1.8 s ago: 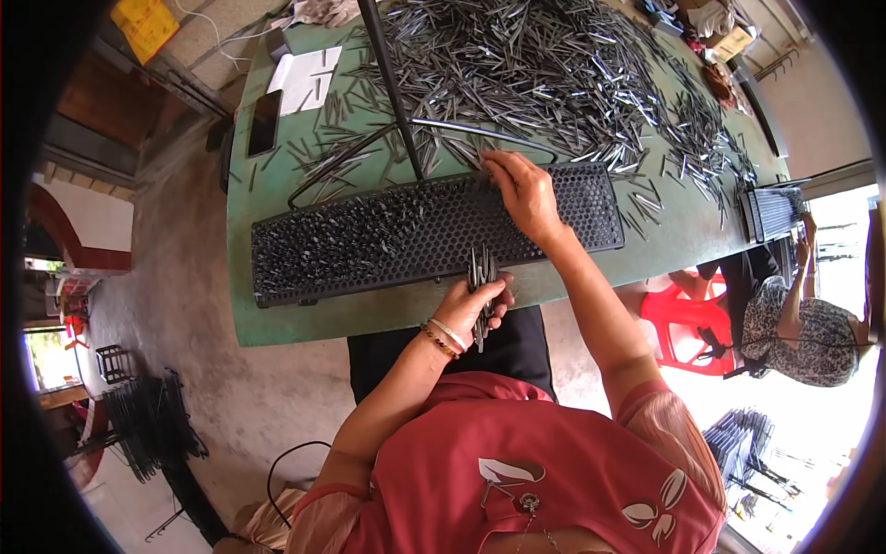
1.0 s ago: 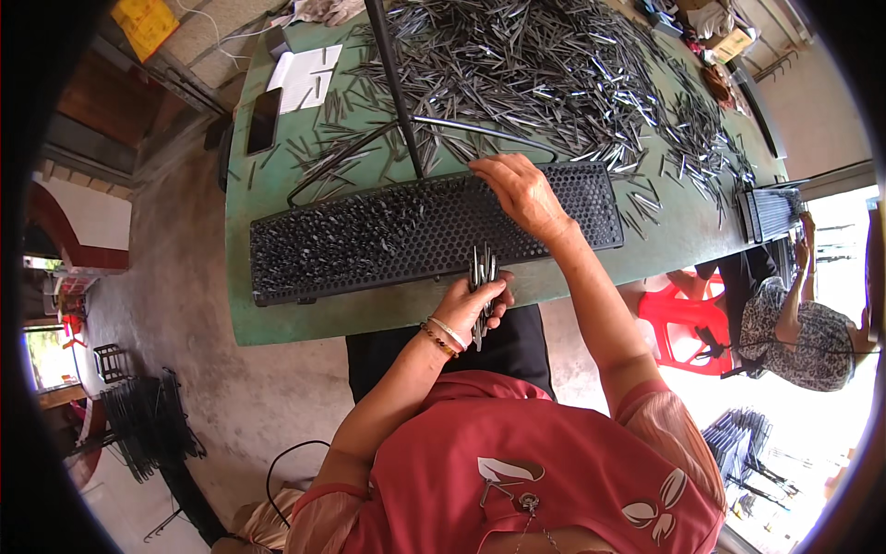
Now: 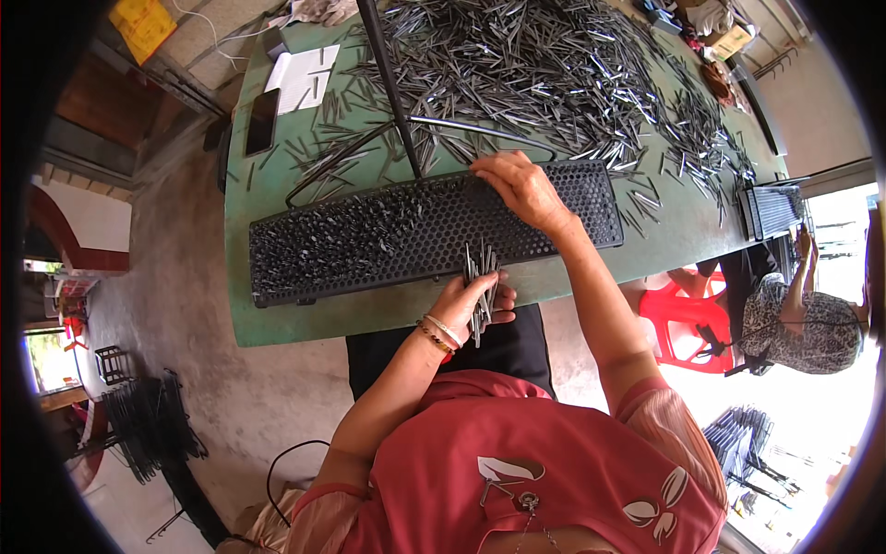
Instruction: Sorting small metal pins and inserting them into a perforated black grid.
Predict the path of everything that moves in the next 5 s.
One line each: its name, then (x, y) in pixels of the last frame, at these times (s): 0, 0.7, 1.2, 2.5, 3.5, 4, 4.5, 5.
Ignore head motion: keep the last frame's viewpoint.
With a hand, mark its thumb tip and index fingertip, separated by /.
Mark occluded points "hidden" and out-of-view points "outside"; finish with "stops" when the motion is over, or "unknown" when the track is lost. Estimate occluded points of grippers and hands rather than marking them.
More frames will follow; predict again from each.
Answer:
right hand: (487, 176)/(478, 165) (480, 234)/(479, 229) (501, 167)/(501, 157) (521, 192)/(516, 200) (506, 166)/(505, 157) (502, 175)/(500, 162) (492, 175)/(491, 162) (503, 175)/(505, 163)

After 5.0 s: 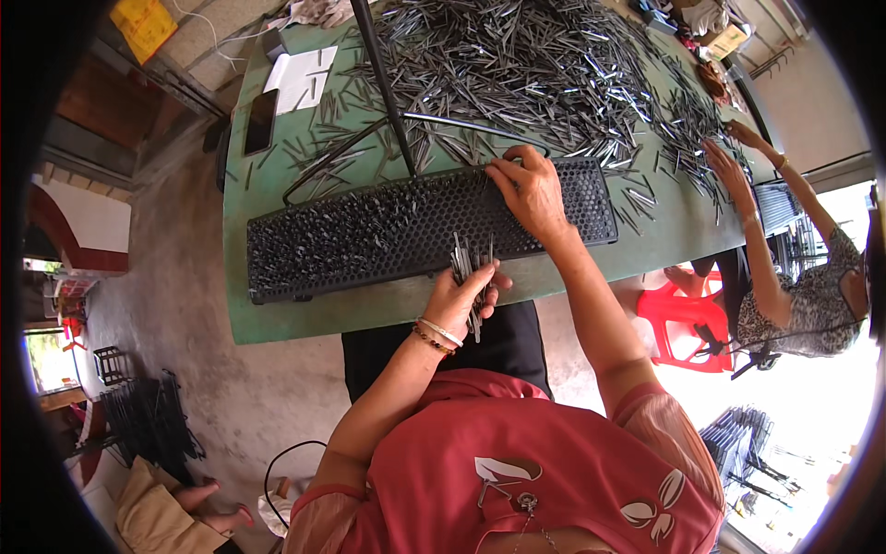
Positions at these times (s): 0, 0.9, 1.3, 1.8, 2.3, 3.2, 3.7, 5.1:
bundle of thin metal pins: (472, 283) (467, 287) (466, 289) (460, 290) (456, 283) (458, 291) (455, 292) (437, 290)
left hand: (490, 267)/(497, 267) (481, 274)/(492, 272) (478, 276)/(492, 269) (472, 279)/(487, 269) (467, 270)/(480, 259) (471, 280)/(487, 271) (470, 281)/(486, 272) (453, 281)/(464, 279)
right hand: (497, 172)/(498, 161) (451, 173)/(451, 160) (445, 185)/(443, 170) (457, 186)/(455, 173) (468, 246)/(470, 249) (457, 176)/(461, 169) (458, 184)/(455, 172) (436, 190)/(433, 178)

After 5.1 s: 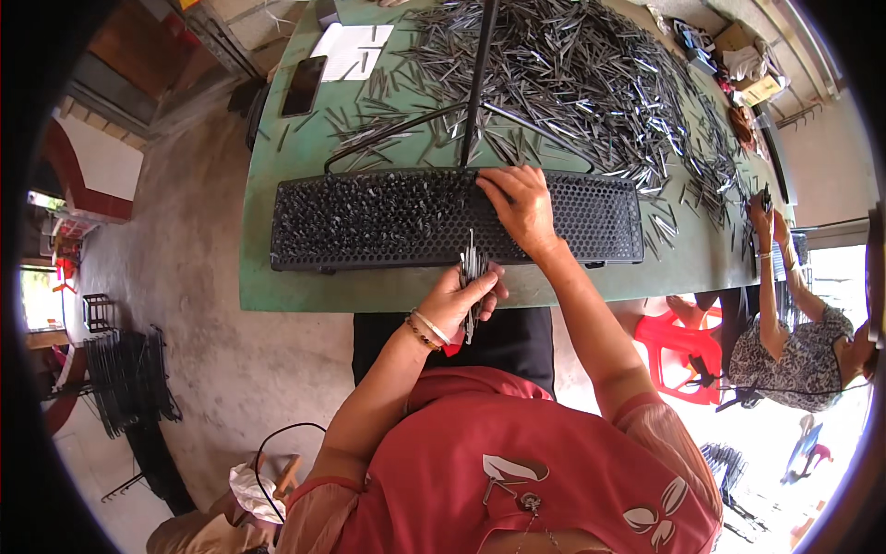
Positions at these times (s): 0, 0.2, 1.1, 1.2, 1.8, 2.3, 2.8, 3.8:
bundle of thin metal pins: (472, 283) (446, 274) (366, 269) (363, 263) (404, 270) (428, 287) (465, 270) (456, 266)
perforated black grid rack: (455, 217) (455, 217) (449, 205) (448, 200) (442, 186) (448, 195) stops
left hand: (491, 276)/(500, 276) (468, 271)/(475, 268) (376, 265)/(364, 256) (373, 260)/(361, 254) (408, 270)/(400, 260) (447, 296)/(454, 298) (484, 270)/(495, 270) (471, 258)/(483, 250)
right hand: (487, 185)/(487, 172) (484, 189)/(482, 175) (456, 249)/(444, 237) (456, 246)/(443, 235) (448, 245)/(438, 233) (428, 266)/(429, 265) (484, 166)/(489, 149) (473, 238)/(473, 235)

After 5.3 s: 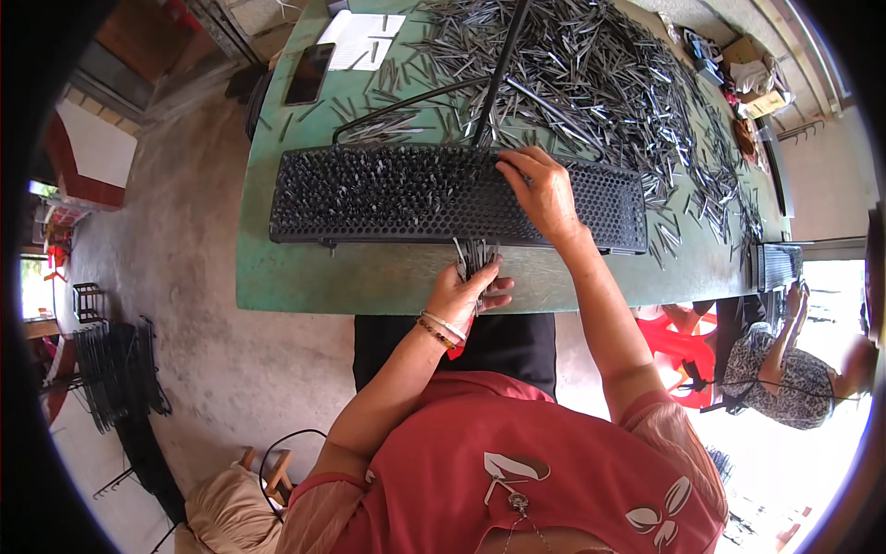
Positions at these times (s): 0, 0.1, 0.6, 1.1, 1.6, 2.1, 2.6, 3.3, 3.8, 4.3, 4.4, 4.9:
right hand: (505, 167)/(507, 155) (506, 168)/(507, 155) (492, 232)/(493, 228) (514, 166)/(516, 157) (498, 169)/(501, 156) (500, 172)/(502, 156) (499, 174)/(500, 162) (502, 200)/(502, 203) (497, 165)/(501, 160) (493, 172)/(499, 163) stops

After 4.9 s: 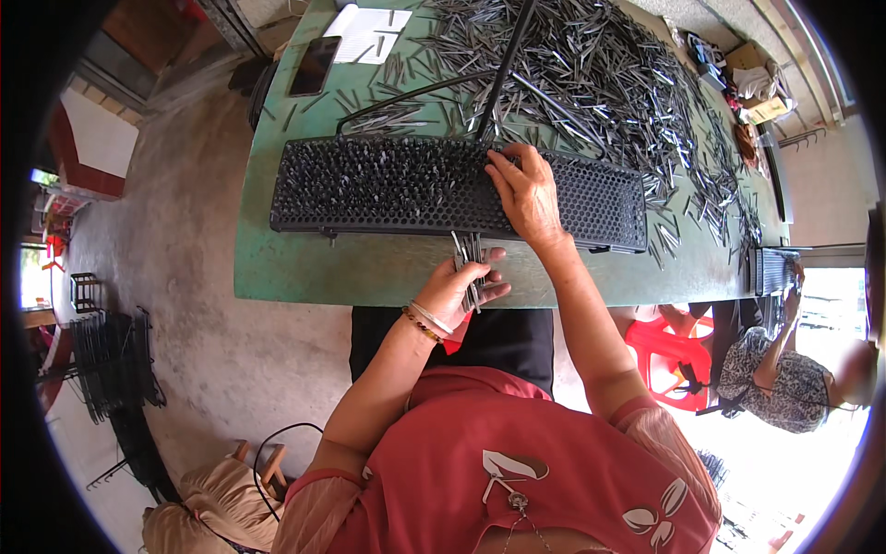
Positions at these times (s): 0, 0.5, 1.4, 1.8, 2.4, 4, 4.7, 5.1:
bundle of thin metal pins: (469, 269) (463, 261) (461, 262) (462, 266) (461, 267) (450, 265) (456, 268) (456, 269)
small pinch of metal pins: hidden hidden (489, 237) (510, 181) hidden hidden hidden hidden
left hand: (485, 266)/(495, 256) (477, 255)/(486, 246) (478, 255)/(491, 249) (481, 258)/(495, 254) (479, 260)/(494, 257) (469, 253)/(485, 247) (474, 256)/(491, 254) (475, 258)/(491, 255)
right hand: (495, 171)/(496, 155) (484, 238)/(481, 231) (487, 223)/(488, 222) (488, 169)/(496, 160) (483, 174)/(490, 162) (488, 186)/(488, 183) (478, 176)/(482, 167) (473, 182)/(478, 171)

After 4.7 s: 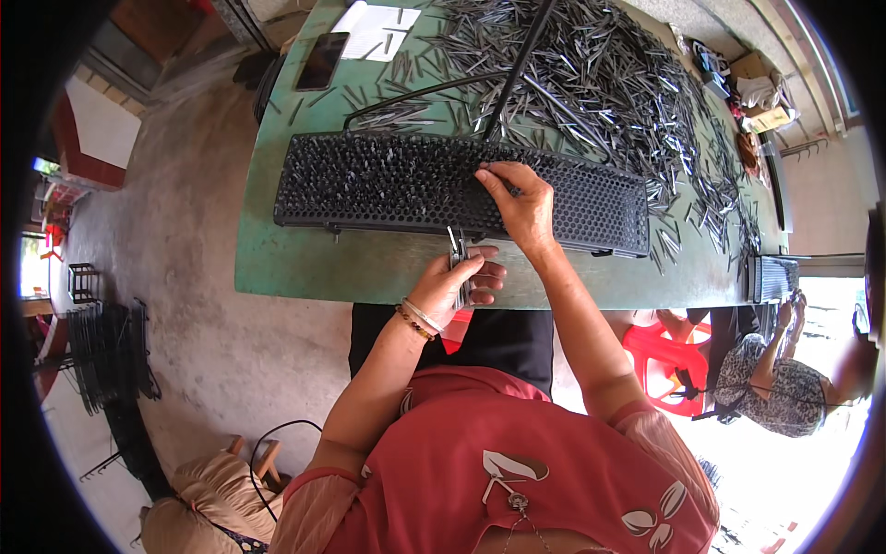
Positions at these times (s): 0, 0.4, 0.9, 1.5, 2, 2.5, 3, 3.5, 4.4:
small pinch of metal pins: hidden hidden hidden hidden (487, 223) (491, 188) (512, 186) (505, 190) hidden
right hand: (484, 176)/(489, 167) (480, 182)/(485, 171) (480, 184)/(485, 173) (477, 244)/(479, 251) (494, 202)/(493, 204) (497, 179)/(502, 175) (489, 176)/(493, 165) (483, 186)/(485, 171) (480, 187)/(479, 175)

